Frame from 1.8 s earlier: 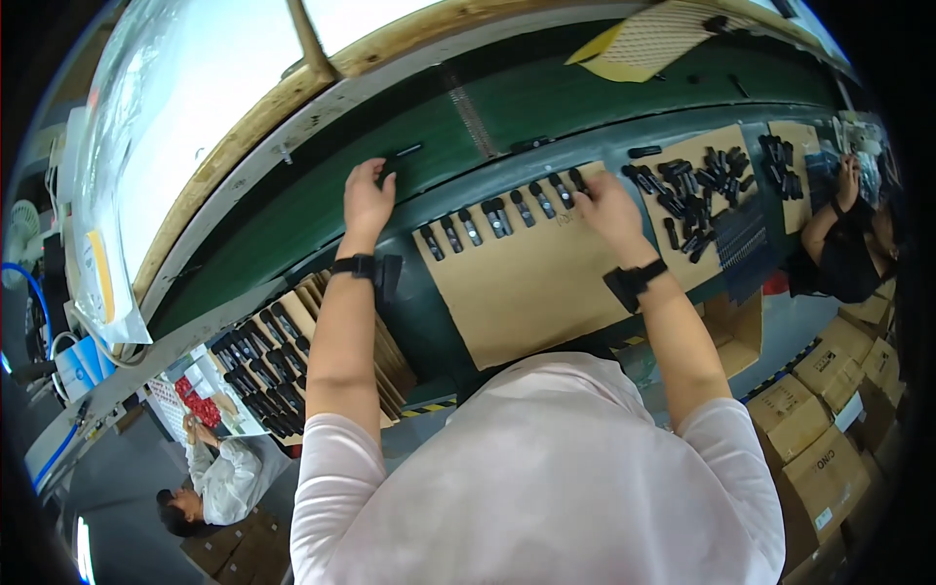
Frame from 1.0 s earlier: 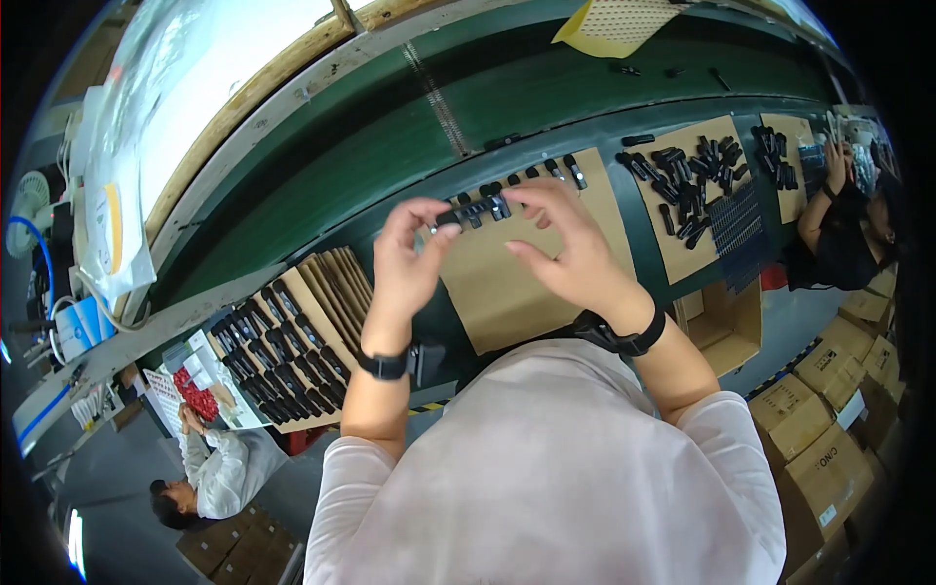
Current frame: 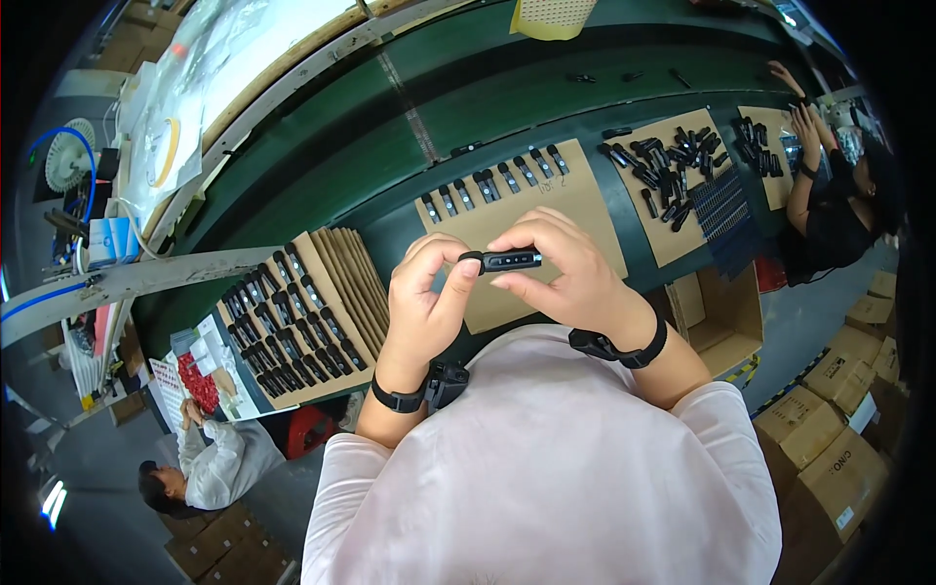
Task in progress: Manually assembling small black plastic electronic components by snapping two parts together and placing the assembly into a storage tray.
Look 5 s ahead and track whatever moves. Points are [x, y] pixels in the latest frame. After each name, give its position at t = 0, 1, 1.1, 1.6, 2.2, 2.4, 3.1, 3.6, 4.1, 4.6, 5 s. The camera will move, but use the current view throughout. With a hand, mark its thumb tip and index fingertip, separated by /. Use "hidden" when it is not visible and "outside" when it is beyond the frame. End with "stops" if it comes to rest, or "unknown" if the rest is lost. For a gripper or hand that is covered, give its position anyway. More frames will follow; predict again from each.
small black clip-on microphone: [500, 262] [549, 182] [556, 175] [572, 159] stops
small black clip-on microphone: [465, 149] [465, 149] [465, 149] [465, 149] [465, 149] [465, 149] [390, 159] [471, 227] [491, 276] [483, 276] [463, 275]
left hand: [480, 268]/[470, 258] [454, 229]/[452, 216] [445, 225]/[442, 214] [403, 235]/[402, 232] [397, 220]/[396, 217] [396, 199]/[394, 197] [393, 195]/[385, 191] [469, 262]/[461, 248] [474, 291]/[465, 268] [480, 286]/[466, 264] [472, 278]/[457, 252]
right hand: [501, 280]/[502, 250] [549, 205]/[558, 193] [556, 194]/[566, 183] [574, 172]/[582, 164] [574, 169]/[582, 161] [580, 173]/[587, 163] [574, 224]/[573, 211] [493, 259]/[487, 229] [506, 285]/[502, 262] [513, 283]/[508, 254] [494, 288]/[493, 268]

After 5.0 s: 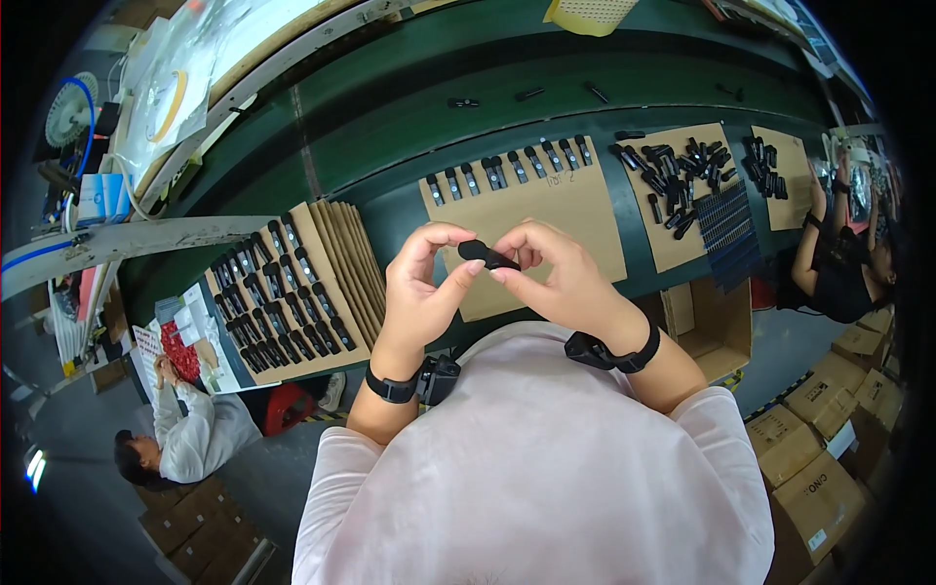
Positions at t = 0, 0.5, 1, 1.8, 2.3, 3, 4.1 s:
small black clip-on microphone: [488, 257] [460, 232] [448, 220] stops
small black clip-on microphone: [464, 102] [464, 102] [464, 102] [464, 102] [464, 102] [385, 145] [482, 277]
small black clip-on microphone: [529, 94] [529, 94] [529, 94] [529, 94] [529, 94] [458, 133] [566, 270]
left hand: [479, 263]/[467, 235] [439, 252]/[436, 240] [454, 244]/[447, 225] [457, 246]/[449, 225] [417, 202]/[411, 190] [376, 147]/[373, 134] [480, 291]/[463, 265]
right hand: [501, 276]/[501, 255] [466, 246]/[472, 243] [460, 228]/[468, 224] [462, 227]/[468, 226] [483, 175]/[487, 171] [456, 128]/[453, 117] [507, 291]/[503, 259]

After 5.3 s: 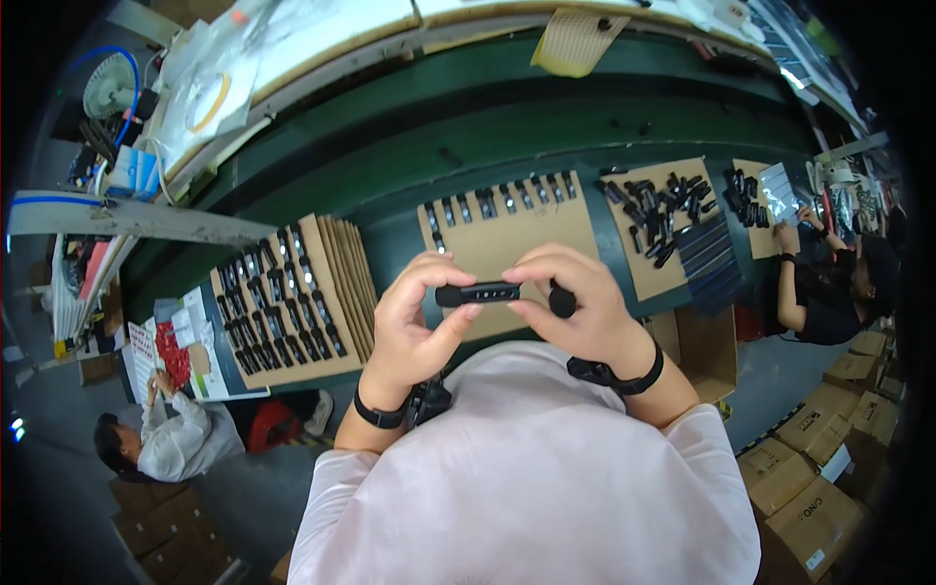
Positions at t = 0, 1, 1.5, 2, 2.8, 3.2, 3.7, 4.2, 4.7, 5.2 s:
small black clip-on microphone: [478, 294] outside outside outside hidden hidden hidden hidden hidden hidden
small black clip-on microphone: [562, 301] [653, 23] [662, 29] [648, 179] [622, 231] stops
small black clip-on microphone: [452, 156] [452, 156] [452, 156] [452, 156] [404, 149] [488, 115] [511, 251] [528, 282] [519, 257] [469, 249]
left hand: [479, 311]/[470, 278] [378, 281]/[375, 271] [385, 241]/[383, 234] [387, 192]/[385, 185] [368, 201]/[365, 192] [446, 223]/[444, 204] [484, 288]/[475, 260] [492, 307]/[484, 275] [483, 290]/[479, 267] [433, 267]/[429, 251]
right hand: [513, 310]/[510, 280] [619, 9]/[637, 8] [627, 15]/[653, 8] [639, 186]/[645, 180] [621, 241]/[630, 230] [596, 229]/[602, 206] [503, 295]/[501, 254] [510, 305]/[511, 279] [511, 290]/[511, 264] [485, 274]/[489, 263]

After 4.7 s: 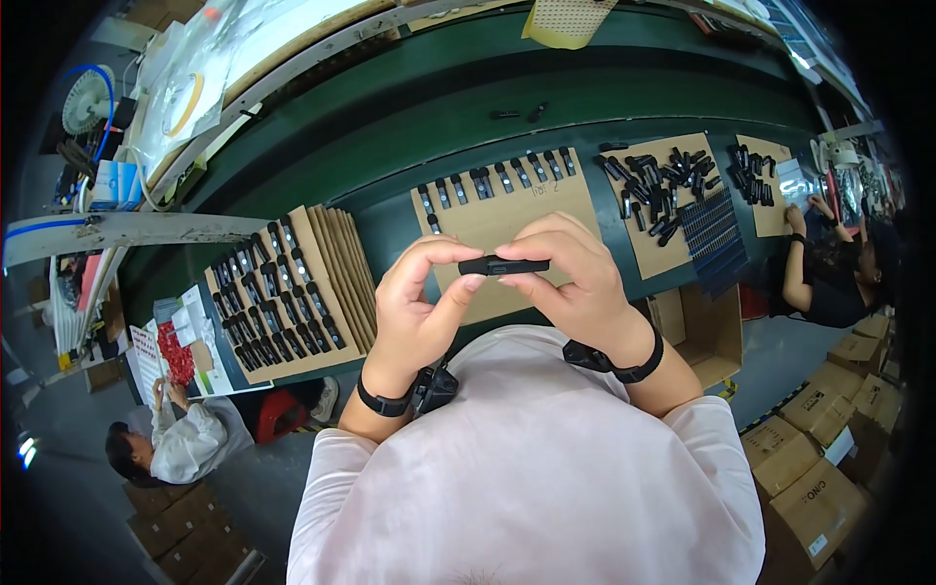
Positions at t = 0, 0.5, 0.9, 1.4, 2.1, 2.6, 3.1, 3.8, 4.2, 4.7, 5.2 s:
small black clip-on microphone: [503, 266] [465, 235] [452, 223] stops
small black clip-on microphone: [505, 114] [505, 114] [505, 114] [505, 114] [449, 134] [441, 150] [480, 249] [489, 278] [486, 271] [470, 235] [477, 223]
left hand: [478, 278]/[473, 255] [427, 251]/[423, 236] [414, 284]/[412, 276] [408, 261]/[405, 255] [436, 141]/[434, 131] [433, 160]/[430, 149] [451, 267]/[444, 243] [454, 293]/[451, 266] [465, 290]/[451, 257] [440, 242]/[434, 220] [386, 209]/[385, 204]
right hand: [508, 278]/[507, 251] [483, 255]/[487, 243] [461, 238]/[473, 231] [458, 233]/[472, 224] [567, 266]/[571, 256] [543, 231]/[542, 216] [477, 269]/[469, 228] [489, 288]/[482, 262] [490, 287]/[482, 253] [485, 254]/[483, 231] [478, 234]/[489, 229]

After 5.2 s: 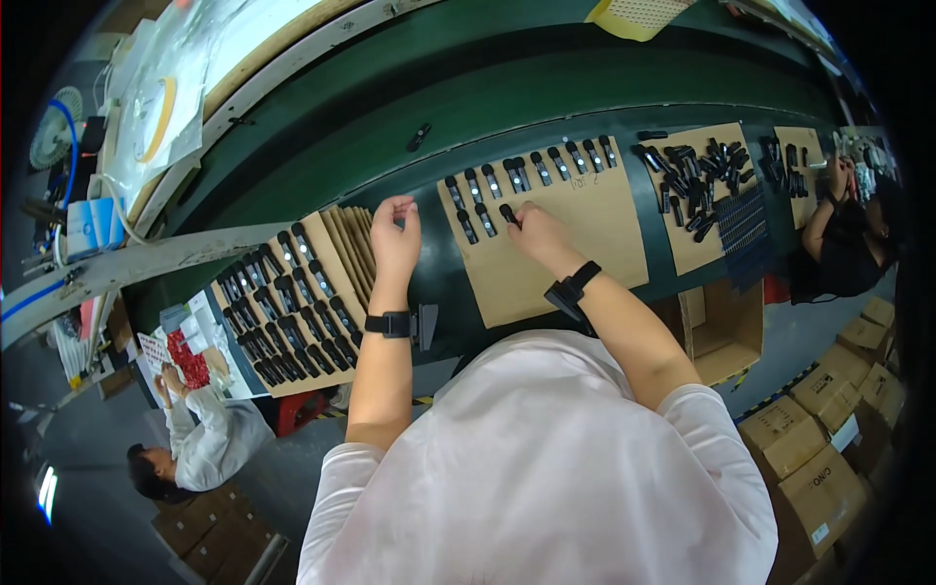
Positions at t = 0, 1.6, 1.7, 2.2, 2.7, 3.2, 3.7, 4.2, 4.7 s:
small black clip-on microphone: [418, 137] [496, 269] [499, 275] [538, 353] [566, 379] [567, 380] [567, 379] [536, 326] [532, 212]
left hand: [412, 205]/[409, 199] [474, 277]/[466, 253] [478, 287]/[470, 263] [532, 357]/[526, 335] [556, 374]/[556, 362] [566, 381]/[557, 354] [564, 373]/[565, 357] [530, 330]/[532, 310] [463, 286]/[457, 272]
right hand: [511, 226]/[522, 221] [534, 275]/[525, 254] [536, 282]/[527, 260] [574, 357]/[570, 329] [597, 377]/[599, 355] [605, 381]/[608, 366] [606, 371]/[608, 362] [553, 333]/[549, 308] [532, 226]/[539, 218]

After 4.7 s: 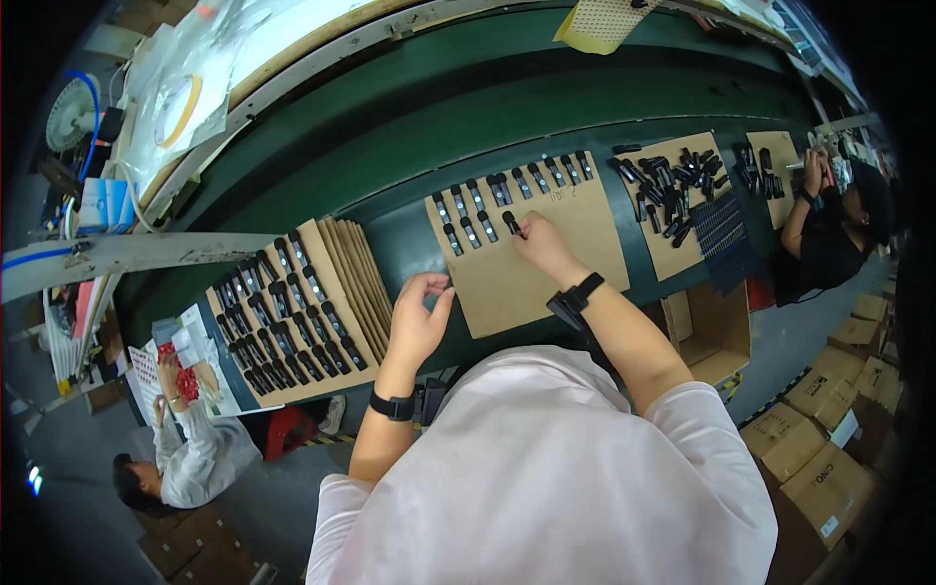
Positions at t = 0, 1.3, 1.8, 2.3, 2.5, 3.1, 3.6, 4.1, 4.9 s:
small black clip-on microphone: [641, 208] [644, 202] [642, 196] [640, 241] [623, 262] [521, 372] [470, 395] [563, 297] [524, 213]
left hand: [448, 292]/[443, 279] [485, 266]/[480, 257] [519, 245]/[514, 235] [569, 242]/[572, 215] [547, 255]/[547, 231] [485, 343]/[480, 321] [476, 360]/[469, 340] [527, 303]/[523, 277] [449, 275]/[429, 260]
right hand: [514, 240]/[521, 232] [626, 217]/[636, 212] [616, 207]/[620, 199] [593, 228]/[584, 224] [580, 256]/[574, 244] [521, 348]/[517, 324] [507, 361]/[500, 339] [551, 303]/[547, 283] [518, 229]/[528, 222]

